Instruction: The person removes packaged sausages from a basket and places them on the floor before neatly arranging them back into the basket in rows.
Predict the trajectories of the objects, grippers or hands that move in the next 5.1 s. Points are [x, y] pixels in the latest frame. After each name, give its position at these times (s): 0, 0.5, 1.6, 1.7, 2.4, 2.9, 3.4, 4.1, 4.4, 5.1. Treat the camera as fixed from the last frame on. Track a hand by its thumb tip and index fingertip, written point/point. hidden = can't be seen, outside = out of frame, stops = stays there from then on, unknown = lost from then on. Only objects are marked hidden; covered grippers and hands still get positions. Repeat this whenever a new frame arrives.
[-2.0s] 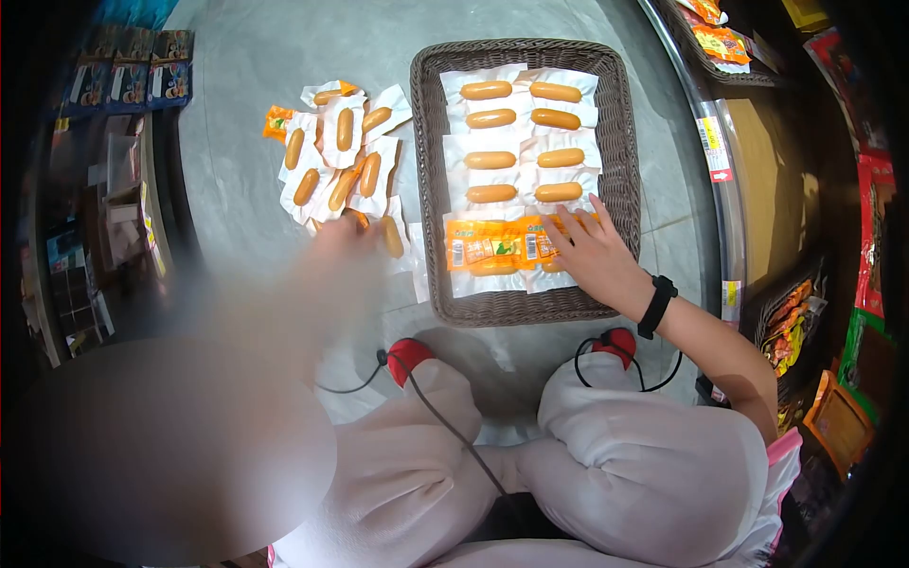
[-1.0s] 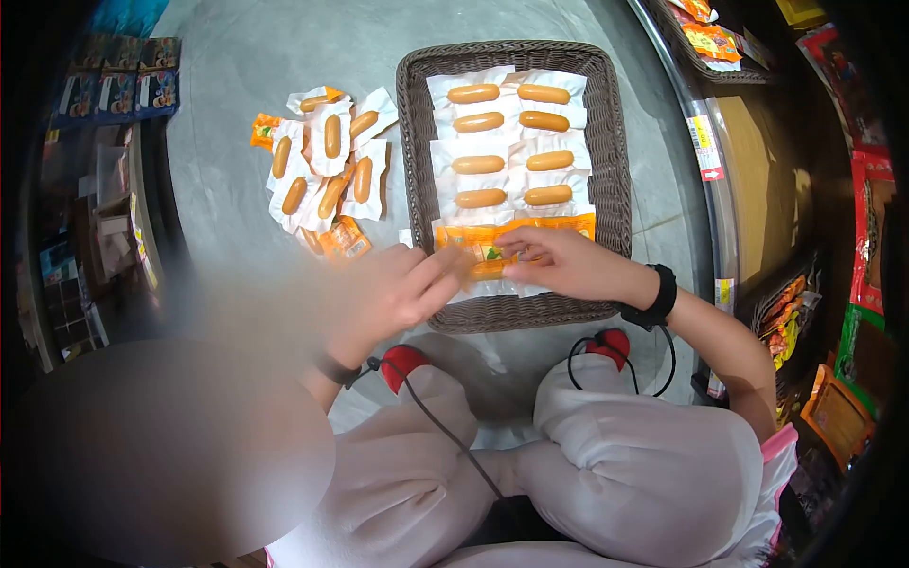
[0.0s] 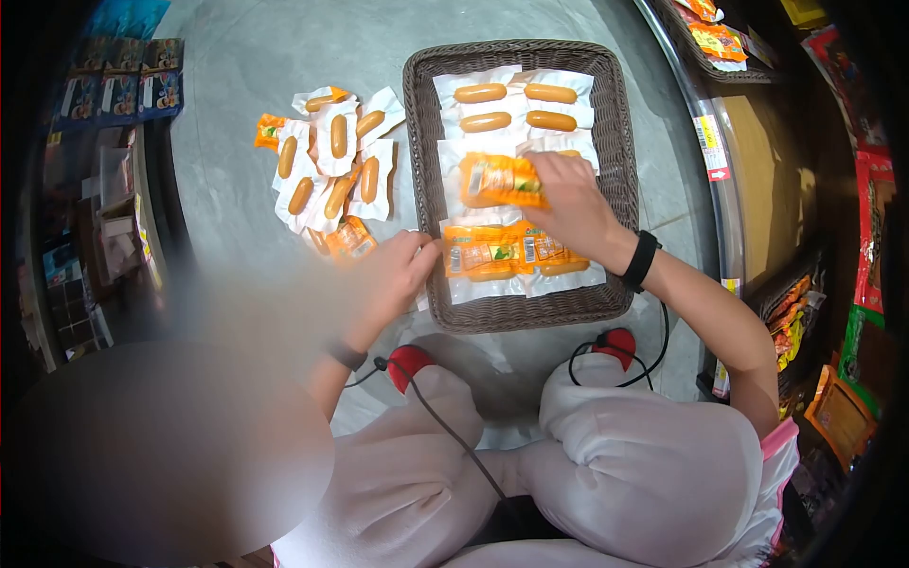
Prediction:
orange and white packaged sausage: [511, 182] [479, 216] stops
orange and white packaged sausage: [349, 240] [349, 240] [350, 243] [348, 245] [465, 338] [562, 213] [562, 211] [564, 212] [571, 210] [571, 210]
orange and white packaged sausage: [337, 196] [337, 196] [337, 196] [337, 196] [337, 196] [337, 196] [355, 206] [363, 229] [429, 226] [489, 177]
left hand: [428, 261]/[438, 249] [427, 261]/[431, 253] [356, 256]/[338, 269] [347, 263]/[335, 273] [435, 330]/[437, 324] [443, 276]/[445, 263] [384, 240]/[375, 236] [365, 244]/[373, 220] [434, 257]/[440, 211] [411, 215]/[416, 208]
right hand: [532, 207]/[529, 161] [507, 237]/[493, 184] [504, 269]/[487, 225] [507, 266]/[488, 224] [497, 347]/[484, 324] [579, 228]/[562, 201] [577, 221]/[561, 200] [564, 225]/[550, 200] [504, 263]/[506, 207] [523, 199]/[507, 168]

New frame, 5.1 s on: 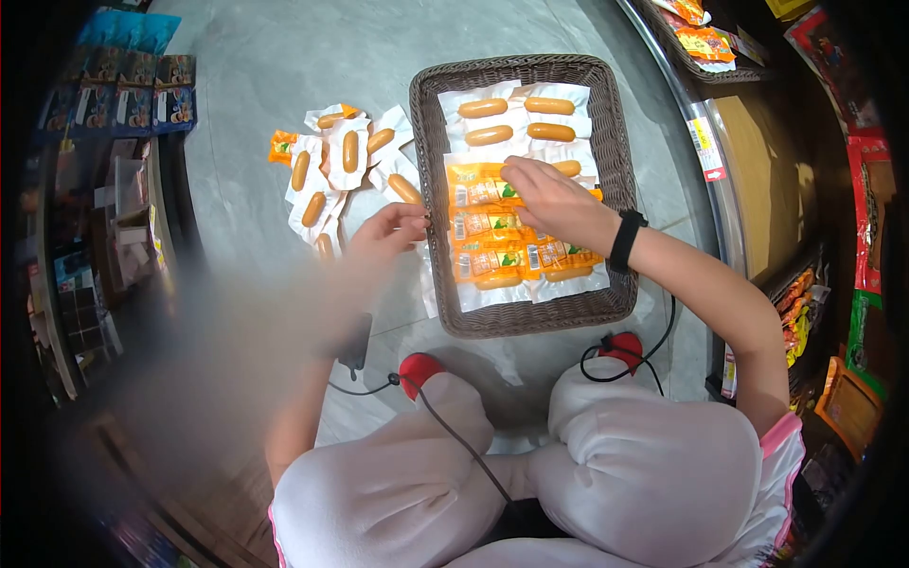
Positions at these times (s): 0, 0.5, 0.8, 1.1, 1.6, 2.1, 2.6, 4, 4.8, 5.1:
orange and white packaged sausage: [405, 190] [405, 190] [406, 188] [403, 197] [397, 183] [437, 169] [514, 189] [567, 188] [576, 184] [576, 184]
orange and white packaged sausage: [325, 248] [325, 248] [325, 248] [325, 248] [325, 248] [325, 248] [325, 248] [335, 251] [489, 263] [493, 160]
left hand: [420, 223]/[425, 217] [396, 233]/[396, 199] [386, 213]/[410, 182] [387, 213]/[401, 184] [379, 205]/[378, 186] [409, 195]/[410, 198] [488, 255]/[503, 237] [361, 275]/[333, 266] [444, 258]/[460, 233] [426, 248]/[432, 200]
right hand: [525, 207]/[508, 178] [523, 203]/[499, 176] [509, 200]/[486, 175] [507, 205]/[484, 182] [498, 221]/[483, 188] [472, 212]/[478, 173] [519, 208]/[519, 180] [576, 201]/[572, 197] [494, 257]/[489, 239] [515, 161]/[510, 144]

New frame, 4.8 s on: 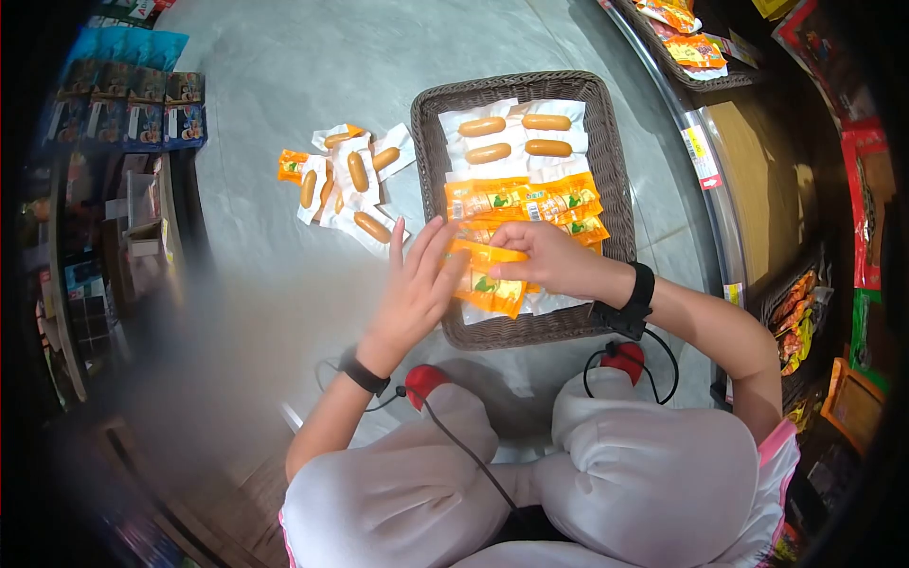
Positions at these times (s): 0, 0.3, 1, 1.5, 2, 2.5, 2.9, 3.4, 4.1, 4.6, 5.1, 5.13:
orange and white packaged sausage: [486, 277] [490, 178] [484, 160] stops
orange and white packaged sausage: [429, 292] [429, 292] [433, 292] [401, 280] [458, 249] [471, 243] [466, 230] [484, 274] [557, 169] stops
orange and white packaged sausage: [372, 227] [372, 227] [372, 227] [372, 227] [372, 227] [372, 227] [372, 227] [372, 227] [372, 225] [375, 236] [394, 241] [402, 244]
left hand: [444, 273]/[458, 249] [427, 263]/[432, 218] [432, 299]/[424, 300] [383, 284]/[375, 282] [417, 260]/[418, 251] [430, 260]/[429, 238] [441, 254]/[452, 246] [447, 267]/[458, 264] [383, 252]/[378, 235] [401, 270]/[388, 241] [362, 260]/[373, 240] [364, 260]/[375, 237]
right hand: [491, 271]/[487, 254] [512, 178]/[506, 162] [503, 174]/[492, 161] [511, 181]/[489, 160] [463, 206]/[457, 219] [476, 238]/[458, 203] [490, 230]/[481, 170] [516, 280]/[494, 251] [574, 186]/[559, 164] [571, 188]/[556, 162] [542, 205]/[535, 180] [533, 213]/[528, 187]

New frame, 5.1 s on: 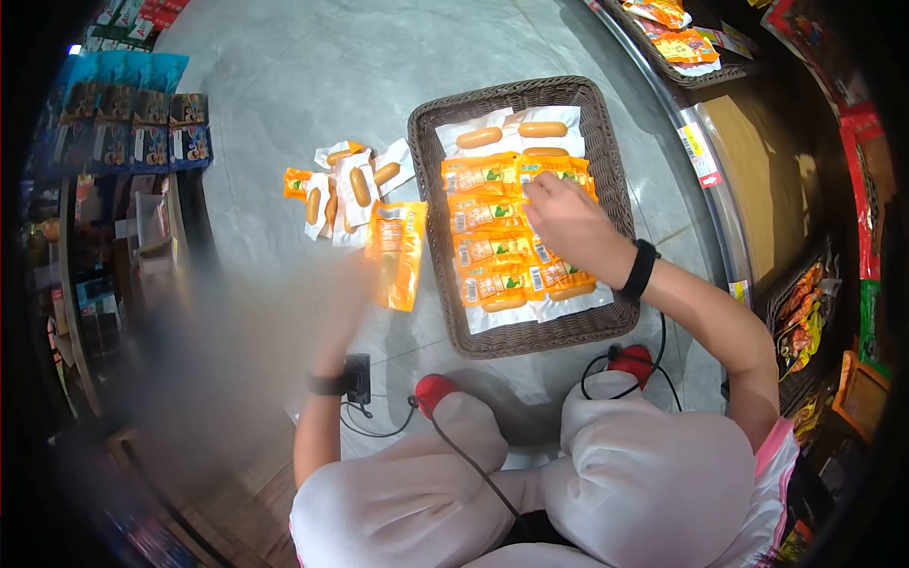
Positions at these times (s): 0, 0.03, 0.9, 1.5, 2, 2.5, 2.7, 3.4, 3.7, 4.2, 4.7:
orange and white packaged sausage: [396, 256] [404, 258] [463, 186] [477, 144] stops
orange and white packaged sausage: [359, 186] [359, 186] [359, 186] [359, 186] [364, 191] [418, 215] [464, 251] [479, 266] [477, 275] [471, 254] [514, 182]
left hand: [366, 275]/[377, 255] [367, 274]/[379, 252] [447, 268]/[445, 245] [376, 244]/[371, 219] [376, 226]/[364, 207] [403, 254]/[397, 222] [434, 269]/[441, 235] [462, 270]/[459, 245] [460, 267]/[450, 240] [449, 247]/[448, 225] [404, 231]/[409, 222]
right hand: [539, 215]/[530, 190] [530, 222]/[523, 197] [491, 209]/[487, 167] [503, 177]/[488, 154] [499, 189]/[489, 162] [477, 206]/[463, 184] [477, 236]/[450, 186] [507, 278]/[471, 232] [513, 284]/[485, 259] [501, 267]/[476, 248] [535, 191]/[513, 172]

